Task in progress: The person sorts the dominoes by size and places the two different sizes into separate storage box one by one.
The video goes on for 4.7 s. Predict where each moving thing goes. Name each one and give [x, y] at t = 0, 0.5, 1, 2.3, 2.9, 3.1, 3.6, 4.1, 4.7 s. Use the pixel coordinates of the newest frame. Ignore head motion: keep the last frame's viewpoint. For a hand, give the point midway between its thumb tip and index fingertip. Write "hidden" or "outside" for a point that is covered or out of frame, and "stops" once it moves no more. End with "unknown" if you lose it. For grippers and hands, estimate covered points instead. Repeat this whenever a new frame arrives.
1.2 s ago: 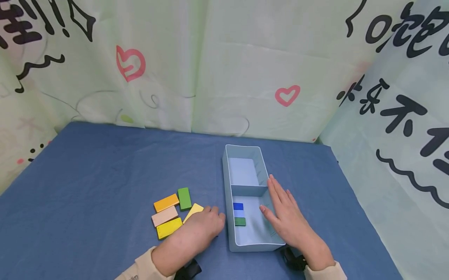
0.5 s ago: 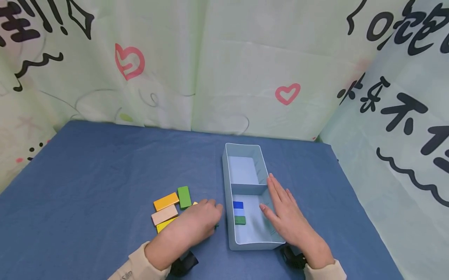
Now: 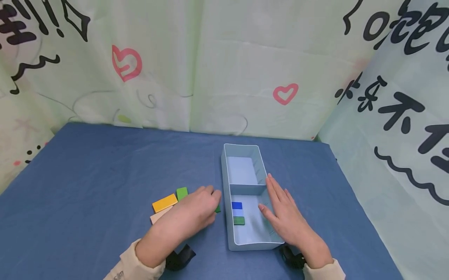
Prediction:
small dark green domino: [217, 209] [235, 206] [255, 226] hidden hidden hidden hidden hidden [239, 226]
left hand: [220, 206] [240, 204] [261, 221] unknown

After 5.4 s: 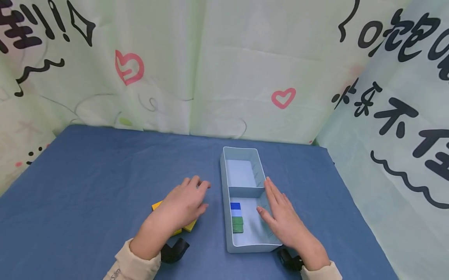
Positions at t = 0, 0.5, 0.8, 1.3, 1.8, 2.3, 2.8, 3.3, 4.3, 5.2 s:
large pale yellow domino: [191, 223] [191, 223] [193, 216] [197, 214] [201, 212] [202, 211] [201, 209] [202, 209] [213, 209] [213, 203]
left hand: [215, 196] [202, 207] [201, 208] [209, 210] [209, 206] [209, 206] [208, 205] [207, 209] [223, 205] [222, 201]

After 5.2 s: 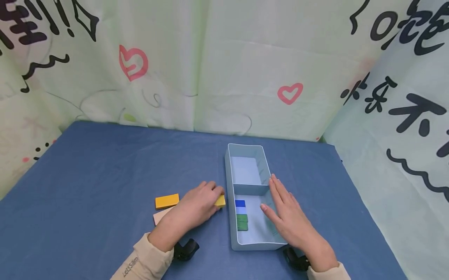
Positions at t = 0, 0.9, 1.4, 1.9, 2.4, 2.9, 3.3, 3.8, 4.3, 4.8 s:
large pale yellow domino: [218, 202] [234, 180] [245, 176] [258, 178] [253, 181] hidden hidden hidden [242, 185] [242, 185]
left hand: [227, 199] [241, 179] [251, 174] [264, 174] [259, 182] [253, 181] [250, 181] [257, 175] [239, 173] [213, 188]

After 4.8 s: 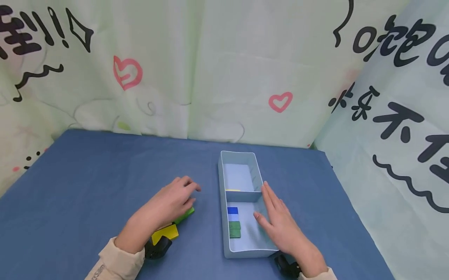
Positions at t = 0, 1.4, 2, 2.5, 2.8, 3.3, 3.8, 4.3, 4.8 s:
large bright green domino: [185, 215] [186, 212] [192, 211] [194, 212] [195, 211] [196, 211] [196, 210] [197, 209] [202, 201]
left hand: [205, 195] [194, 214] [199, 210] [204, 211] [204, 211] [206, 210] [205, 210] [207, 207] [211, 201]

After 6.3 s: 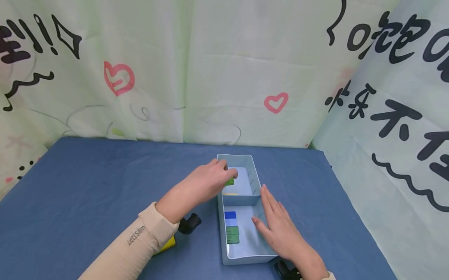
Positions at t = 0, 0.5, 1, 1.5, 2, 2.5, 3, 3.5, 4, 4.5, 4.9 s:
large bright green domino: [228, 182] [237, 183] [239, 188] [235, 189] [234, 191] [233, 190] [233, 190] [233, 190] [229, 188] stops
left hand: [235, 180] [243, 181] [246, 186] [241, 186] [240, 189] [238, 186] [239, 185] [238, 185] [238, 181] [216, 188] [197, 204]

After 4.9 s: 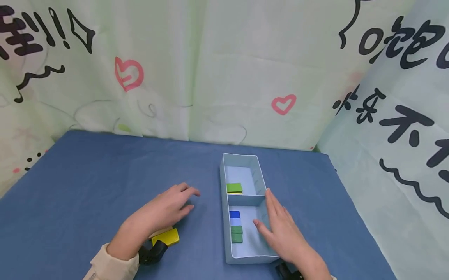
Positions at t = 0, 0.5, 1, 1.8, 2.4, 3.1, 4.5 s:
large orange domino: [169, 212] [172, 213] [170, 212] [176, 202] [179, 203] [179, 203] [204, 182]
left hand: [203, 202] [188, 217] [184, 216] [188, 202] [191, 203] [190, 203] [212, 183]

